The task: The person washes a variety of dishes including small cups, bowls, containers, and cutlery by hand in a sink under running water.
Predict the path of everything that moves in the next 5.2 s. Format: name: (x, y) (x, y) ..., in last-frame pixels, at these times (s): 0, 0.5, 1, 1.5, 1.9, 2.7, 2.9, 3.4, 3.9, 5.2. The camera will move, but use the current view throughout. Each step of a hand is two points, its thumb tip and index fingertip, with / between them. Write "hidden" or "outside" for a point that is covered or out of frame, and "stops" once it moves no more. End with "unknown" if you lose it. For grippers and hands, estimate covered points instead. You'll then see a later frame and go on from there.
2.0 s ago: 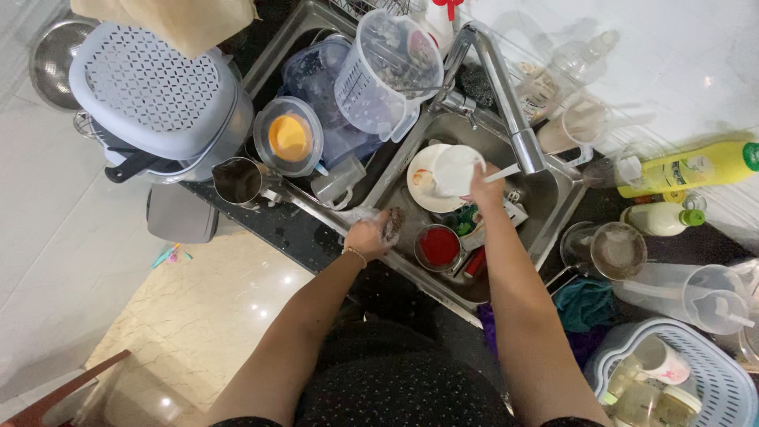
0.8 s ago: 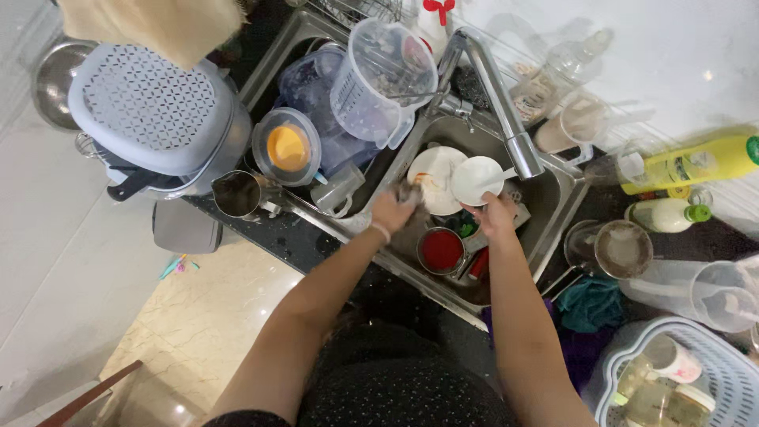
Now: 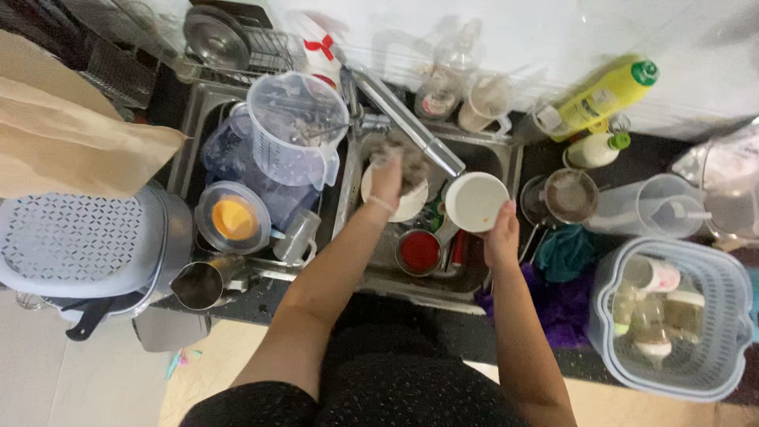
small white bowl: (477, 202) (443, 217) (442, 212) (442, 226) (448, 217) (434, 218) (437, 216) (435, 208) (409, 230) (421, 229)
soapy mesh scrubber: (401, 160) (455, 207) (461, 209) (460, 210) (461, 211) (433, 221) (438, 223) (434, 213) (408, 236) (415, 236)
left hand: (396, 150)/(405, 151) (447, 215)/(445, 214) (452, 219)/(460, 210) (449, 232)/(451, 227) (445, 224)/(449, 208) (436, 233)/(434, 216) (447, 233)/(449, 220) (444, 219)/(446, 206) (412, 235)/(408, 229) (441, 233)/(439, 226)
right hand: (511, 202)/(491, 194) (468, 200)/(461, 202) (480, 197)/(473, 190) (467, 206)/(453, 204) (479, 197)/(471, 188) (448, 208)/(442, 207) (453, 206)/(437, 207) (456, 201)/(450, 199) (423, 207)/(424, 205) (428, 213)/(440, 204)

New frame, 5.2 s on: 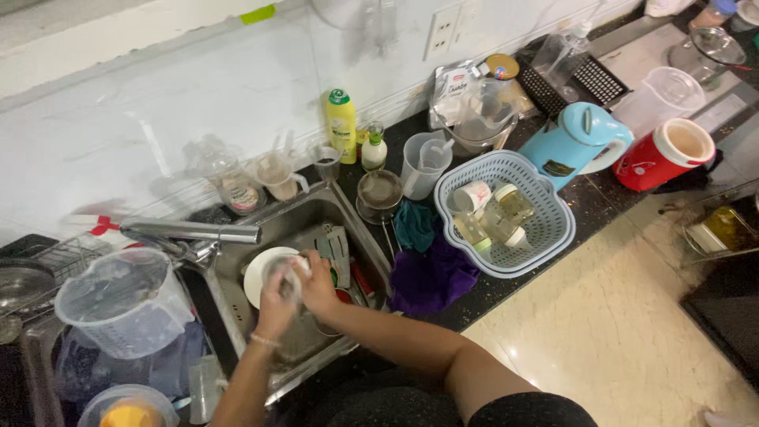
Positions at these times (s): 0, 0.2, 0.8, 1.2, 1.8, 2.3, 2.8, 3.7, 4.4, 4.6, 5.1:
small white bowl: (288, 278) (296, 282) (297, 276) (264, 325) (208, 402) outside stops
soapy mesh scrubber: (286, 286) (273, 294) (287, 294) (228, 314) (278, 372) (277, 370) (264, 363) (266, 357) (289, 288) (296, 283) (280, 309)
round metal mesh strainer: (333, 316) (333, 316) (333, 316) (333, 316) (333, 316) (333, 316) (320, 311) (315, 305) (277, 299) (283, 297) (285, 295)
left hand: (305, 270)/(300, 265) (285, 287)/(284, 281) (276, 289)/(295, 276) (227, 313)/(230, 306) (285, 369)/(275, 363) (278, 369)/(272, 368) (262, 365)/(251, 369) (266, 358)/(255, 364) (296, 294)/(282, 278) (298, 296)/(290, 279) (290, 316)/(275, 311)
right hand: (291, 262)/(299, 250) (296, 272)/(292, 263) (308, 267)/(313, 255) (263, 294)/(248, 298) (233, 370)/(228, 359) (214, 382)/(219, 381) (329, 306)/(331, 287) (318, 294)/(305, 289) (296, 303)/(283, 260) (307, 304)/(287, 266) (306, 297)/(293, 272)

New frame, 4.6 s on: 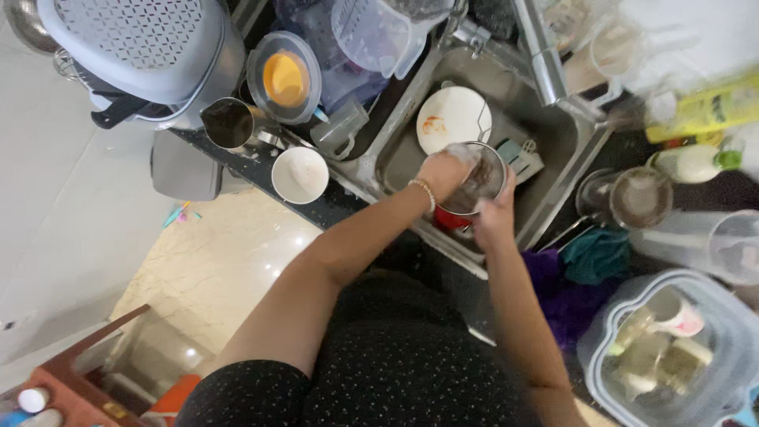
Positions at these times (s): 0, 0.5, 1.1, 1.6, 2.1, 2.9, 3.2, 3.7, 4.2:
soapy mesh scrubber: (477, 174) (457, 182) (422, 187) (397, 201) (396, 195) (401, 196) (402, 197) (466, 182) (439, 187)
round metal mesh strainer: (472, 178) (462, 174) (440, 195) (343, 153) (319, 132) stops
large metal spoon: hidden hidden hidden hidden hidden (484, 193) (483, 188) (475, 193) (439, 189)
left hand: (466, 185)/(476, 166) (457, 196)/(450, 177) (416, 198)/(418, 183) (403, 205)/(397, 197) (406, 198)/(400, 181) (407, 198)/(403, 189) (406, 203)/(400, 186) (475, 194)/(479, 181) (448, 169)/(447, 184)
right hand: (474, 204)/(500, 159) (470, 193)/(484, 164) (434, 217)/(436, 193) (364, 157)/(368, 134) (468, 166)/(479, 169) (477, 195)/(483, 200) (464, 202)/(487, 200) (452, 201)/(449, 217) (444, 187)/(434, 207)

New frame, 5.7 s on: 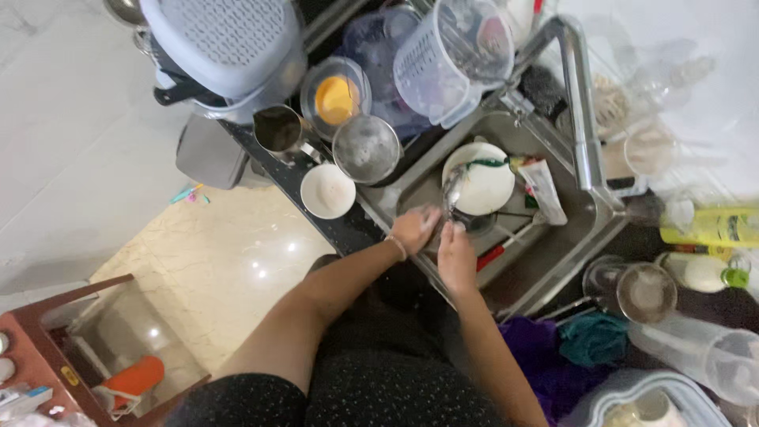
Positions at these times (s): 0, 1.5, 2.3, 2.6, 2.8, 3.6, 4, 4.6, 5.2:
soapy mesh scrubber: (432, 219) (426, 226) (435, 219) (446, 225) (478, 236) (442, 215) (441, 231) (424, 228) (421, 219)
red-handled whisk: (499, 248) (499, 248) (513, 239) (518, 239) (479, 222) (460, 271) (473, 297) (484, 98) (488, 72)
large metal spoon: (452, 202) (473, 50) (491, 63) (491, 63) (491, 63) (491, 63) (491, 63) hidden hidden
left hand: (440, 220)/(443, 206) (435, 214)/(428, 203) (445, 226)/(435, 205) (446, 207)/(433, 208) (490, 232)/(483, 232) (450, 182)/(432, 195) (443, 215)/(435, 216) (428, 233)/(429, 210) (429, 229)/(427, 210)
right hand: (447, 225)/(448, 229) (493, 56)/(499, 42) (490, 241)/(502, 249) (502, 241)/(495, 251) (472, 256)/(470, 261) (466, 284)/(466, 292) (480, 313)/(483, 319) (489, 138)/(510, 97) (506, 197)/(498, 199)

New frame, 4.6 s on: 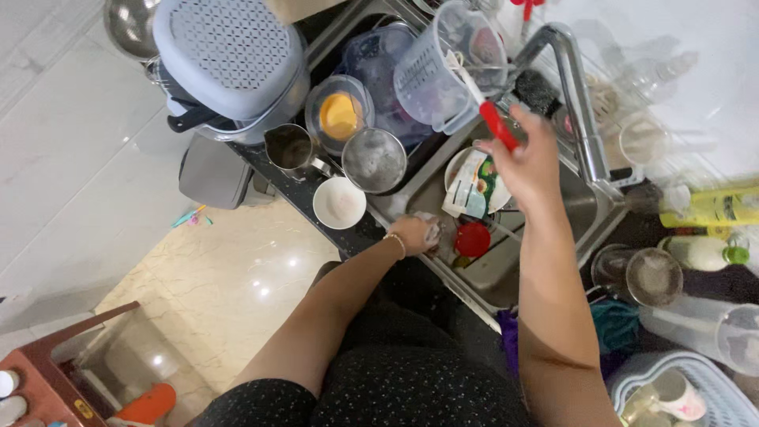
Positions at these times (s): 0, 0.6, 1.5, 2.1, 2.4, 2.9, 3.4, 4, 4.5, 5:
soapy mesh scrubber: (433, 234) (430, 225) (446, 207) (526, 247) (545, 222) (539, 204) (525, 214) (526, 221) (522, 239) (547, 233)
white plate: (477, 180) (477, 180) (505, 200) (529, 225) (524, 232) (548, 233) (556, 241) (566, 239) (562, 234) (520, 228)
red-handled whisk: (486, 107) (486, 85) stops
left hand: (437, 238)/(436, 216) (438, 235)/(435, 216) (464, 212)/(457, 206) (528, 268)/(546, 255) (552, 211)/(561, 200) (544, 221)/(545, 195) (518, 228)/(529, 212) (521, 231)/(534, 222) (522, 248)/(536, 229) (563, 268)/(568, 260)
right hand: (497, 142)/(515, 104) (510, 200)/(502, 202) (526, 209)/(534, 206) (575, 246)/(554, 247) (578, 248)/(562, 256) (597, 249)/(581, 258) (614, 256)/(606, 255) (622, 257)/(619, 253) (621, 255)/(618, 250) (594, 267)/(562, 253)

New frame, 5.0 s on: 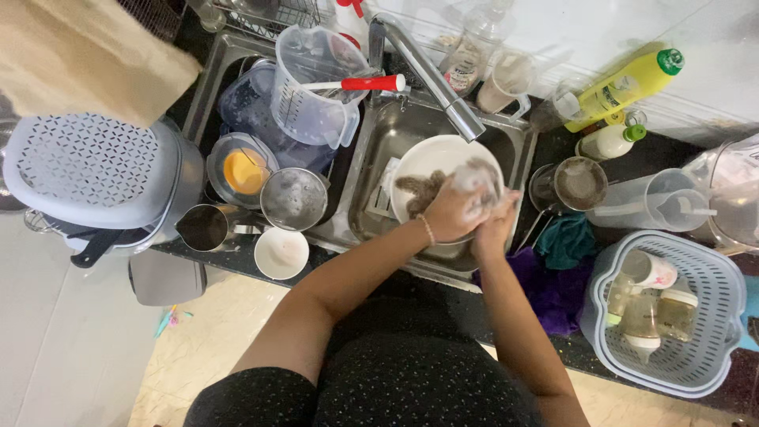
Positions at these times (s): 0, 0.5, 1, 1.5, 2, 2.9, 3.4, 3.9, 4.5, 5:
soapy mesh scrubber: (463, 185) (452, 167) (453, 172) (438, 194) (451, 189) (431, 226) (449, 149) (439, 193) (469, 154) (464, 214)
white plate: (446, 189) (444, 198) (464, 211) (479, 204) (449, 245) (468, 191) (479, 178) (477, 164) (460, 200) (447, 190)
left hand: (489, 209)/(491, 199) (479, 172)/(481, 165) (458, 198)/(462, 175) (446, 192)/(442, 183) (435, 176)/(460, 187) (445, 171)/(469, 180) (457, 148)/(448, 145) (452, 184)/(448, 174) (456, 144)/(456, 153) (468, 228)/(473, 203)
right hand: (515, 194)/(488, 193) (513, 200)/(491, 193) (510, 196)/(500, 196) (517, 208)/(519, 201) (442, 220)/(437, 228) (483, 195)/(474, 204) (515, 152)/(512, 154) (504, 170)/(509, 163) (502, 190)/(504, 182) (499, 186)/(484, 180)

